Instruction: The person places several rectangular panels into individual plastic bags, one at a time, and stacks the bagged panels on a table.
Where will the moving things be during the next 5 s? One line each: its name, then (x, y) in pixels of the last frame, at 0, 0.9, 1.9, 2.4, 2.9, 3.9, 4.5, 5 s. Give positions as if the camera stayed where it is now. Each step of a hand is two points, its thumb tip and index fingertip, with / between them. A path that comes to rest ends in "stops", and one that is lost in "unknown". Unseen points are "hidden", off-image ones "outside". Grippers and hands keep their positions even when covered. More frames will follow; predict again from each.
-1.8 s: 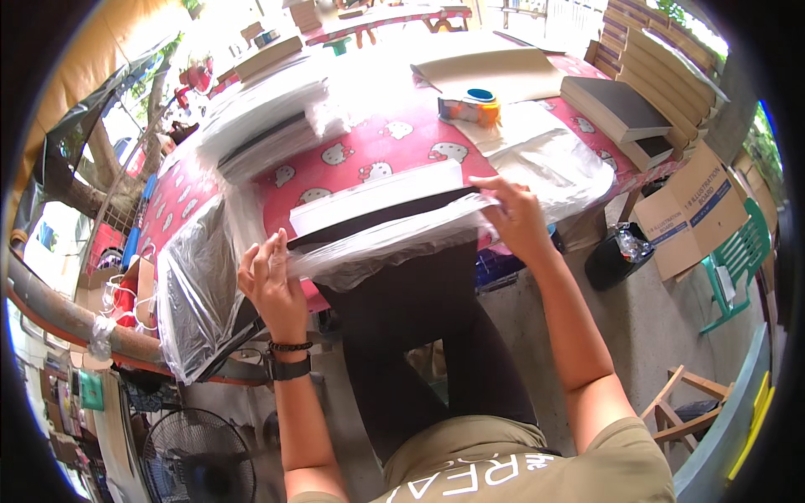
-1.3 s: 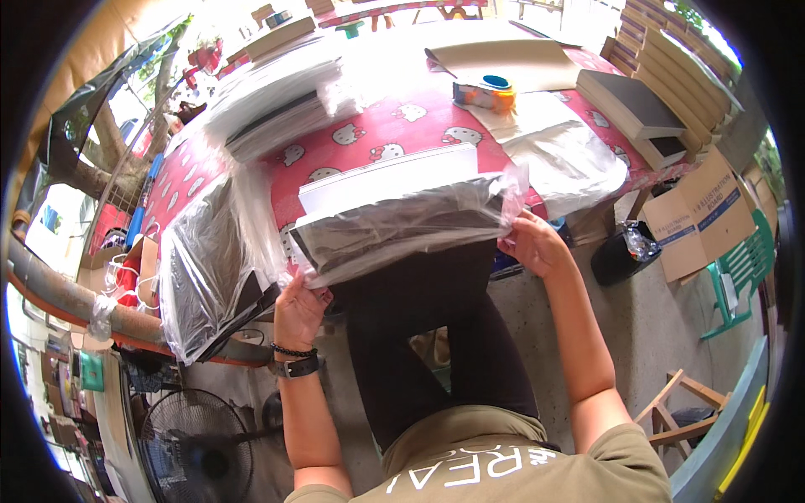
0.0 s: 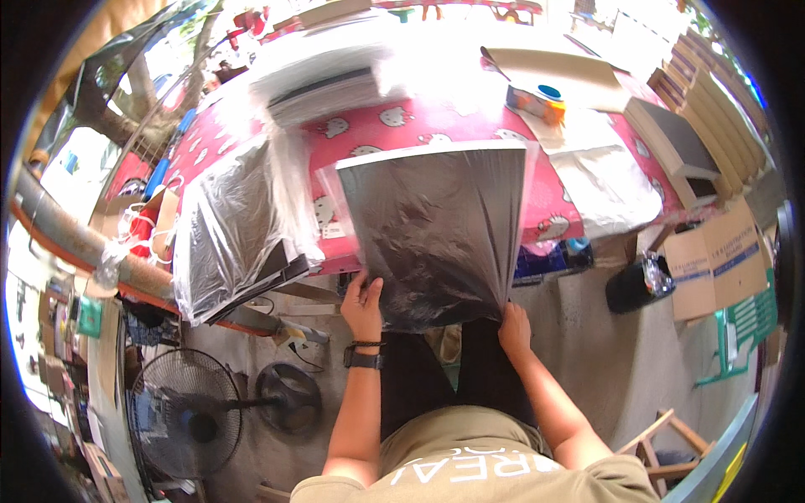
black and white panel: (434, 236) (458, 190) (249, 230) (226, 243) (224, 233) stops
clear plastic bag: (434, 236) (459, 189) (249, 230) (230, 240) (227, 233) stops
clear plastic bag: (606, 186) (606, 186) (606, 186) (606, 186) (606, 186) (606, 176) (515, 340) (499, 318)
left hand: (372, 280)/(369, 278) (409, 298)/(407, 286) (251, 280)/(250, 275) (233, 284)/(203, 324) (289, 308)/(257, 316) (391, 336)/(392, 331) (489, 327)/(488, 315) (463, 298)/(470, 301)
right hand: (509, 317)/(506, 312) (532, 305)/(522, 296) (377, 342)/(359, 341) (463, 316)/(459, 313) (601, 197)/(613, 199) (600, 207)/(600, 204) (491, 291)/(491, 291) (493, 303)/(495, 295)

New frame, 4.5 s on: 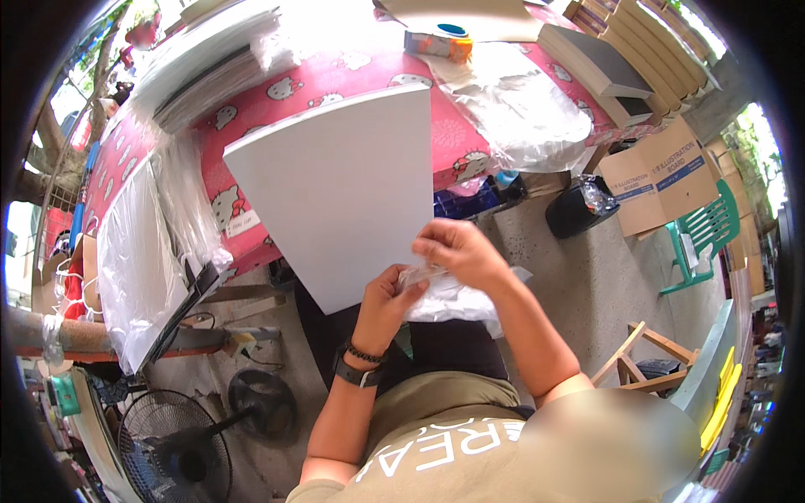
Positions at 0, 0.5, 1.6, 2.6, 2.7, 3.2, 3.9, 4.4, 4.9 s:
black and white panel: (345, 195) (345, 195) (345, 195) (345, 195) (345, 195) (345, 195) (344, 206) (350, 230) (352, 212)
clear plastic bag: (455, 296) (430, 276) (429, 299) (459, 278) (458, 280) (448, 291) (348, 152) (348, 189) (352, 207)
left hand: (424, 287)/(420, 274) (385, 264)/(395, 264) (354, 299)/(347, 290) (305, 320)/(337, 317) (294, 326)/(323, 321) (328, 405)/(356, 384) (228, 185)/(222, 140) (209, 244)/(219, 225) (296, 300)/(303, 299)
right hand: (415, 248)/(415, 248) (419, 262)/(420, 252) (514, 214)/(502, 226) (539, 228)/(521, 226) (541, 220)/(525, 220) (540, 208)/(518, 199) (443, 117)/(433, 81) (459, 134)/(443, 128) (448, 246)/(444, 249)

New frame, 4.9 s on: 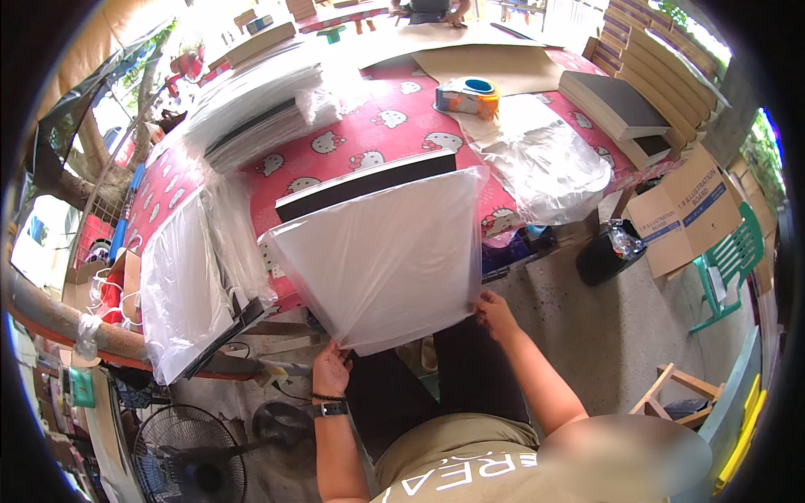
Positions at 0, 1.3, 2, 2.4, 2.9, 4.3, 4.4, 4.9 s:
black and white panel: (387, 262) (348, 330) (329, 214) (102, 258) (183, 274) (213, 264) stops
clear plastic bag: (387, 258) (350, 330) (320, 218) (102, 258) (188, 269) (213, 263) stops
clear plastic bag: (547, 163) (547, 163) (547, 163) (547, 163) (547, 163) (536, 239) (546, 270) (523, 313)
left hand: (331, 340)/(337, 339) (325, 348)/(321, 345) (291, 310)/(287, 301) (156, 340)/(146, 340) (202, 343)/(199, 325) (417, 343)/(382, 306) (466, 345)/(443, 297) (445, 320)/(448, 319)
right hand: (475, 296)/(472, 298) (463, 316)/(456, 309) (397, 359)/(394, 347) (403, 382)/(399, 379) (428, 368)/(425, 361) (462, 322)/(461, 318) (454, 323)/(453, 316) (453, 320)/(458, 312)

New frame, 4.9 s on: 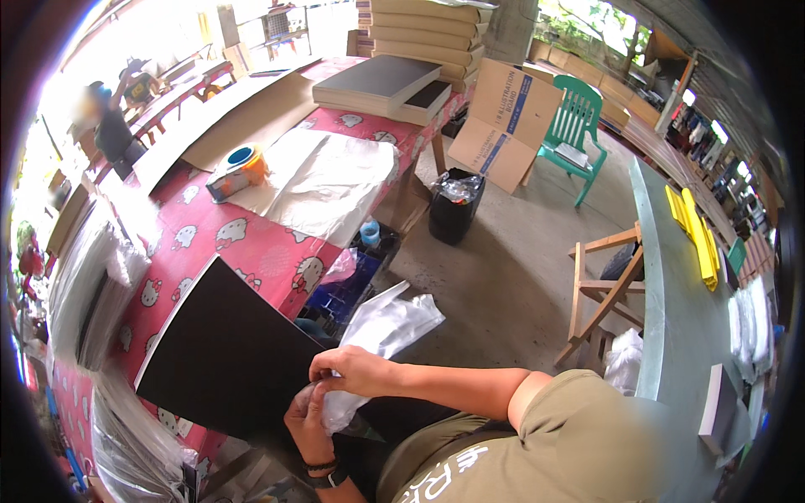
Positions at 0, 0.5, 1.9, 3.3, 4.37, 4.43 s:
black and white panel: (226, 365) (226, 365) (226, 365) (226, 365) (244, 380) (255, 383)
clear plastic bag: (375, 340) (338, 336) (368, 349) (252, 393) (217, 358) (227, 358)
left hand: (316, 391)/(320, 387) (275, 413)/(292, 401) (328, 484)/(328, 453) (211, 465)/(180, 434) (160, 442)/(169, 439) (166, 438)/(175, 433)
right hand: (320, 388)/(320, 378) (305, 384)/(312, 383) (377, 281)/(357, 299) (319, 308)/(304, 296) (273, 268)/(265, 272) (279, 275)/(268, 276)

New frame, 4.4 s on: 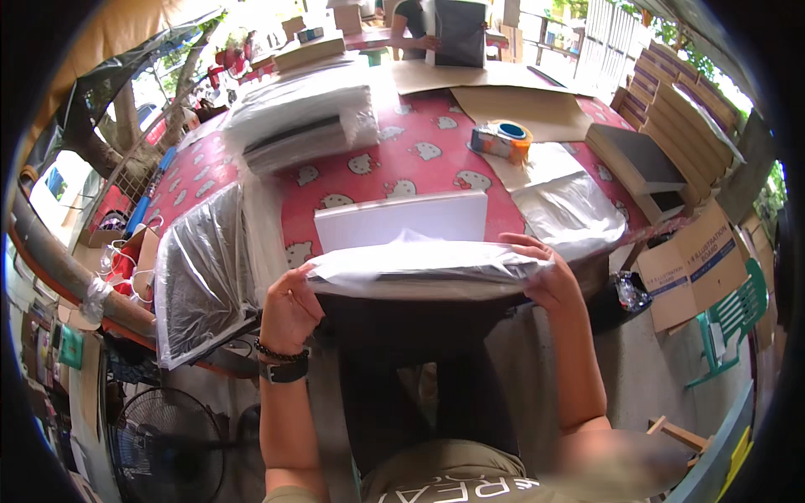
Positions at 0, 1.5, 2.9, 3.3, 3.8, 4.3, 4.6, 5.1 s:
black and white panel: (421, 302) (419, 289) (407, 312) (419, 305) (504, 278) (332, 204) (152, 230) (219, 268)
clear plastic bag: (425, 267) (421, 289) (406, 316) (419, 311) (504, 277) (333, 203) (153, 228) (225, 266)
left hand: (300, 270)/(314, 275) (357, 364)/(361, 364) (268, 287)/(279, 271) (362, 363)/(355, 358) (353, 348)/(350, 346) (212, 331)/(207, 326) (140, 365)/(132, 365) (270, 301)/(257, 291)
right hand: (522, 249)/(510, 242) (491, 340)/(493, 337) (479, 323)/(481, 305) (481, 347)/(481, 343) (475, 346)/(474, 338) (408, 368)/(412, 366) (418, 395)/(421, 392) (437, 386)/(439, 382)

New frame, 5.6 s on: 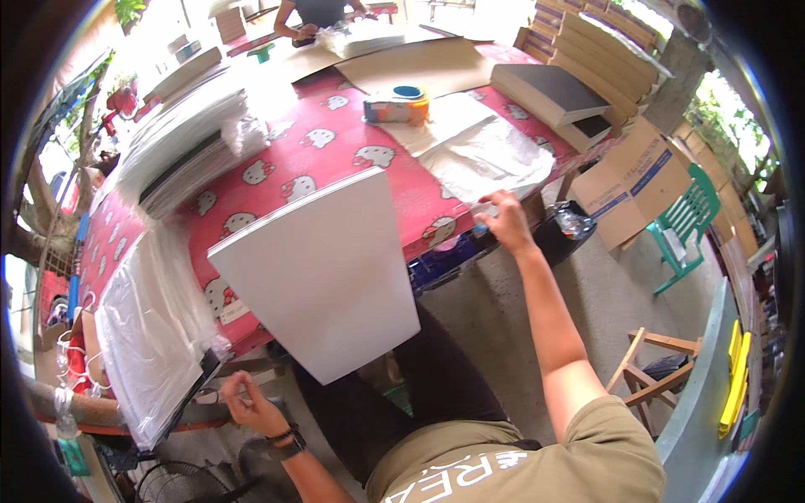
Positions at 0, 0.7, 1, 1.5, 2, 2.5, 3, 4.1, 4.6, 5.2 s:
black and white panel: (324, 274) (324, 274) (324, 274) (324, 274) (324, 274) (324, 274) (324, 274) (324, 274) (331, 309) (337, 300)
clear plastic bag: (488, 157) (471, 179) (460, 341) (432, 373) (426, 348) (401, 400) (452, 410) (298, 317) (299, 304) (323, 296)
left hand: (246, 377)/(244, 377) (315, 382)/(305, 374) (409, 381)/(393, 347) (392, 353)/(394, 346) (369, 340)/(375, 350) (374, 395)/(371, 363) (339, 384)/(357, 378) (228, 307)/(202, 277) (209, 322)/(207, 303) (279, 358)/(286, 359)
right hand: (481, 213)/(480, 201) (458, 255)/(450, 256) (384, 377)/(383, 374) (397, 342)/(394, 326) (388, 339)/(392, 341) (404, 309)/(400, 329) (404, 396)/(407, 390) (415, 223)/(402, 203) (416, 222)/(417, 217) (431, 280)/(428, 279)

